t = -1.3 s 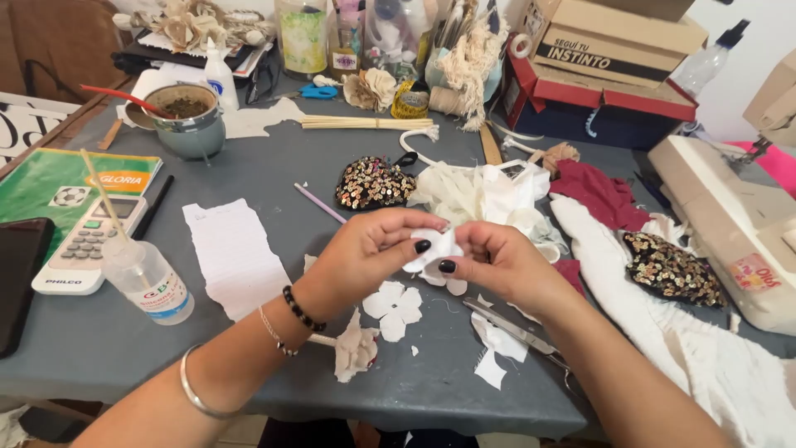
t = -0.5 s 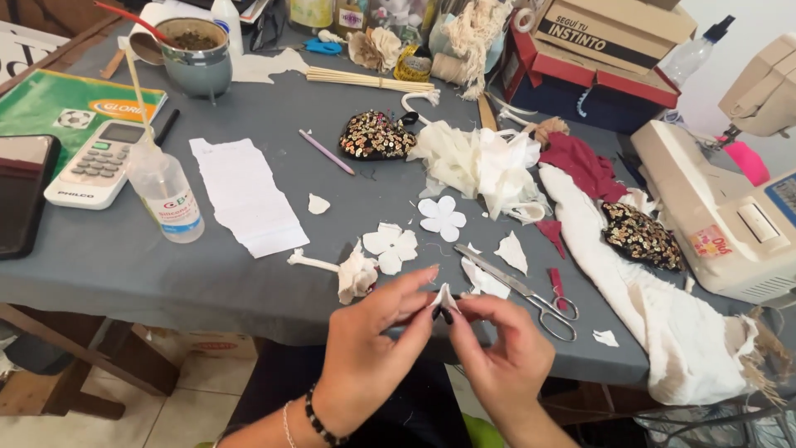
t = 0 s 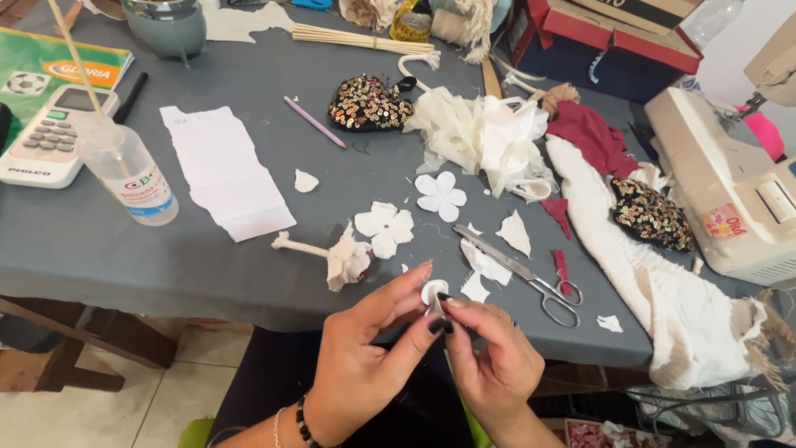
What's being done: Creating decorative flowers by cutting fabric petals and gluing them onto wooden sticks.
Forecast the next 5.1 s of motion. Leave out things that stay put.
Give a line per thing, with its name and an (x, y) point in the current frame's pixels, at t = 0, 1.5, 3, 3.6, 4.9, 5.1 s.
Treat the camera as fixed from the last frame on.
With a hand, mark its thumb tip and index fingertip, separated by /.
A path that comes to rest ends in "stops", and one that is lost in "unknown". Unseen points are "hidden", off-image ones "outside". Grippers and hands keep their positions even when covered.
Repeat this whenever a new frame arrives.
white fabric flower cutout: (435, 295) (443, 349) (485, 291) (489, 277) (505, 300) (503, 297)
metal scissors: (525, 274) (525, 274) (528, 276) (562, 295) (535, 304) (529, 305)
left hand: (434, 324)/(428, 266) (438, 361)/(450, 358) (486, 290)/(501, 284) (493, 274)/(501, 266) (509, 296)/(522, 291) (505, 297)/(515, 296)
right hand: (453, 320)/(456, 307) (455, 345)/(440, 338) (569, 313)/(552, 271) (547, 344)/(552, 285) (524, 351)/(551, 325) (520, 355)/(550, 326)

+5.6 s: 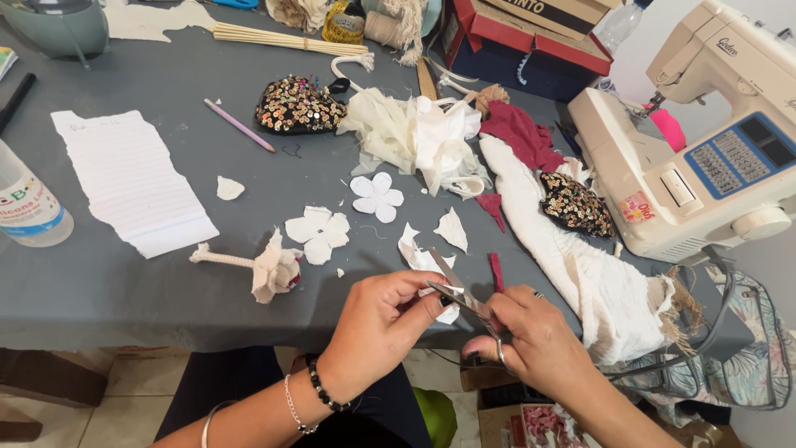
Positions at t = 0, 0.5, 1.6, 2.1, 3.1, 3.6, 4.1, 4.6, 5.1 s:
white fabric flower cutout: (444, 302) (445, 310) (444, 319) (439, 322) (340, 372) (356, 373) (363, 388) (376, 380) (379, 354)
metal scissors: (471, 304) (466, 309) (468, 314) (503, 277) (457, 246) stops
left hand: (439, 299)/(452, 295) (436, 311)/(453, 308) (431, 315)/(450, 317) (444, 322)/(455, 308) (321, 384)/(360, 363) (364, 413)/(363, 351) (359, 393)/(354, 391) (356, 394)/(367, 380) (339, 386)/(367, 385)
right hand: (468, 352)/(497, 328) (468, 353)/(497, 325) (470, 354)/(507, 338) (504, 328)/(514, 299) (338, 436)/(353, 370) (410, 360)/(383, 368) (387, 392)/(382, 376) (408, 374)/(395, 372) (402, 385)/(389, 383)

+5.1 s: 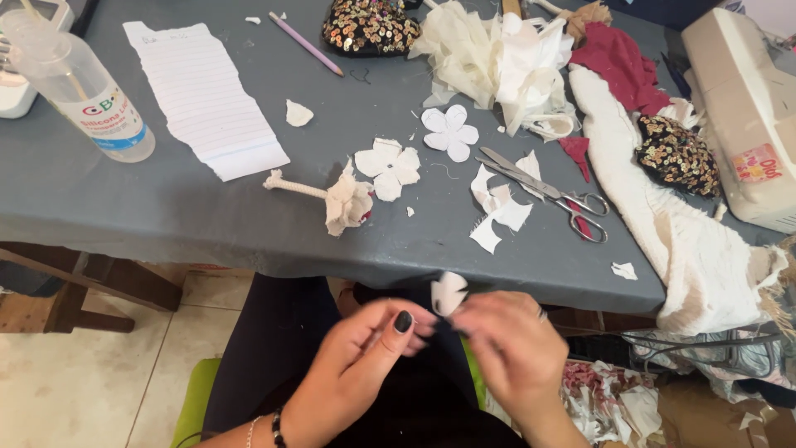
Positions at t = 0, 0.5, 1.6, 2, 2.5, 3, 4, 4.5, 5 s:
white fabric flower cutout: (448, 294) (425, 310) (311, 307) (248, 278) (250, 238) (235, 191) (177, 167) (219, 181) (228, 190)
left hand: (408, 320)/(432, 322) (406, 314)/(435, 294) (280, 323)/(311, 307) (216, 288)/(241, 257) (200, 241)/(249, 227) (191, 175)/(218, 147) (115, 147)/(104, 147) (169, 220)/(198, 202) (120, 166)/(0, 131)
right hand: (471, 327)/(456, 322) (431, 375)/(438, 341) (444, 216)/(402, 220) (390, 104)/(370, 99) (330, 74)/(302, 62) (236, 93)/(225, 98) (94, 3)/outside (282, 68)/(270, 49) (61, 39)/outside

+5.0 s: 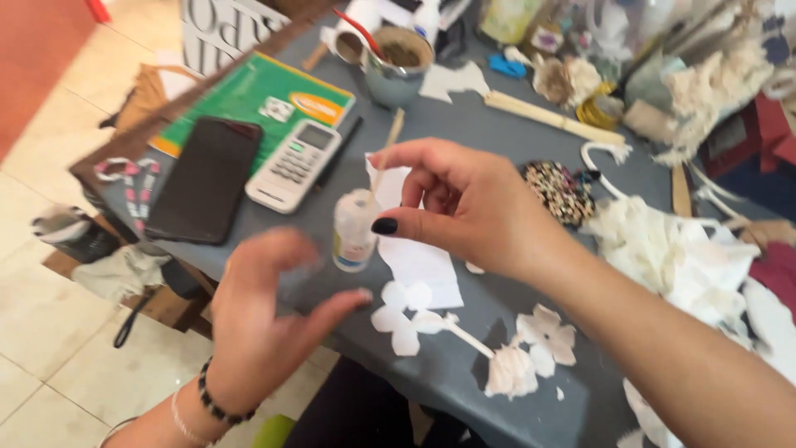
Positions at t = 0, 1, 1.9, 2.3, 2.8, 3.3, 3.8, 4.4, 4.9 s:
clear plastic glue bottle: (354, 231) (419, 259) (423, 274) (432, 248) (431, 279) (428, 257) (441, 250) (417, 288) (425, 260)
wooden glue applicator skewer: (387, 152) (542, 269) (537, 272) (547, 261) (539, 282) (545, 249) (550, 270) (566, 258) (572, 252)
left hand: (363, 300)/(306, 257) (377, 239)/(354, 208) (364, 235)/(391, 215) (379, 235)/(382, 180) (363, 233)/(403, 221) (354, 213)/(401, 191) (373, 228)/(408, 185) (375, 218)/(397, 218) (407, 272)/(376, 161)
right hand: (384, 223)/(374, 166) (535, 274)/(514, 264) (569, 275)/(552, 264) (583, 299)/(552, 263) (593, 282)/(551, 279) (574, 260)/(560, 249) (585, 344)/(572, 274) (583, 265)/(578, 256) (594, 265)/(580, 256)

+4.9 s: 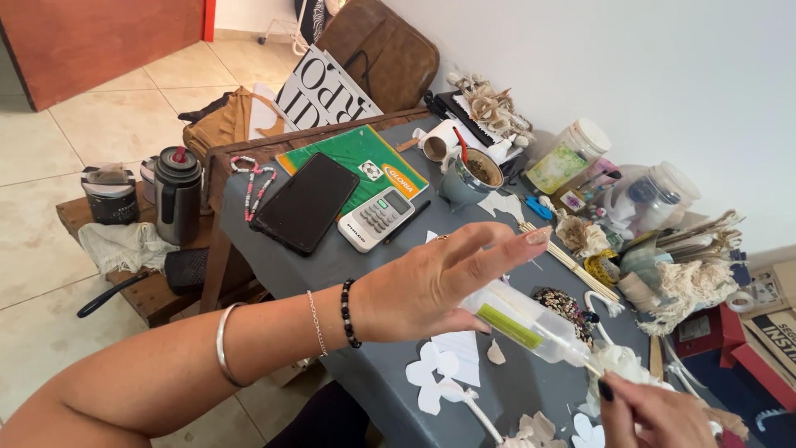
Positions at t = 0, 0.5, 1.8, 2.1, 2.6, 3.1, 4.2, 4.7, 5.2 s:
white fabric flower cutout: (433, 376) (433, 376) (433, 376) (433, 376) (433, 376) (433, 376) (433, 376) (441, 374) (460, 387)
clear plastic glue bottle: (525, 322) (535, 344) (469, 287) (446, 283) (423, 281) (433, 286) stops
wooden glue applicator skewer: (592, 370) (589, 388) (588, 358) (595, 340) (532, 282) (533, 264) (645, 368) (519, 317) (571, 325)
left hand: (483, 332)/(535, 241) (481, 319)/(550, 296) (436, 298)/(465, 225) (419, 302)/(440, 227) (407, 311)/(406, 220) (417, 345)/(417, 333) (409, 365)/(420, 357) (428, 369)/(425, 360) (447, 381)/(455, 366)
right hand: (611, 385)/(601, 374) (604, 445)/(608, 390) (667, 405)/(660, 381) (689, 403)/(689, 389) (584, 338)/(567, 332) (570, 314)/(554, 346) (641, 435)/(632, 422) (494, 348)/(498, 353) (486, 396)/(497, 350)

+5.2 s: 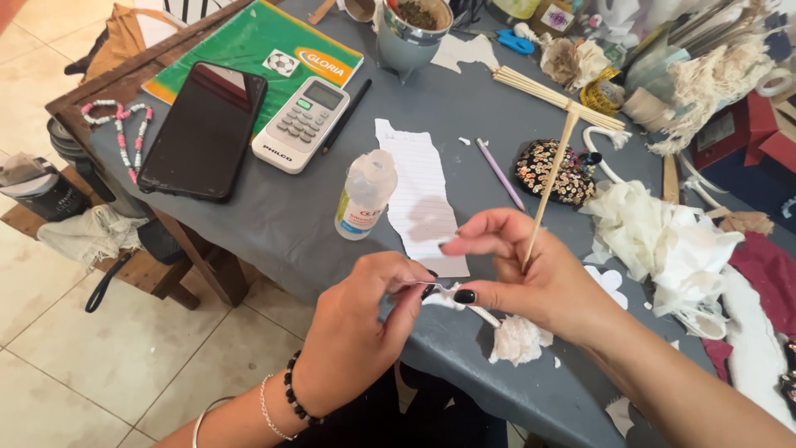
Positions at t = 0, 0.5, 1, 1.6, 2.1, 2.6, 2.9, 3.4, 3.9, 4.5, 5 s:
white fabric flower cutout: (435, 290) (488, 411) (514, 412) (503, 376) (501, 382) (495, 378) (502, 385) (500, 393) (505, 422) (502, 435) (506, 419)
wooden glue applicator skewer: (549, 187) (707, 374) (658, 412) (521, 419) (512, 425) (534, 439) (535, 429) (528, 428) (546, 444) (570, 438) (542, 431)
left hand: (415, 291)/(417, 276) (461, 426)/(455, 349) (486, 414)/(521, 412) (480, 381)/(508, 347) (479, 381)/(507, 347) (471, 374)/(503, 370) (479, 380)/(509, 360) (474, 376)/(507, 382) (496, 404)/(528, 399) (492, 412)/(465, 443) (492, 403)/(516, 428)
right hand: (465, 292)/(467, 240) (512, 408)/(524, 347) outside/(642, 413) outside outside outside outside outside outside outside outside

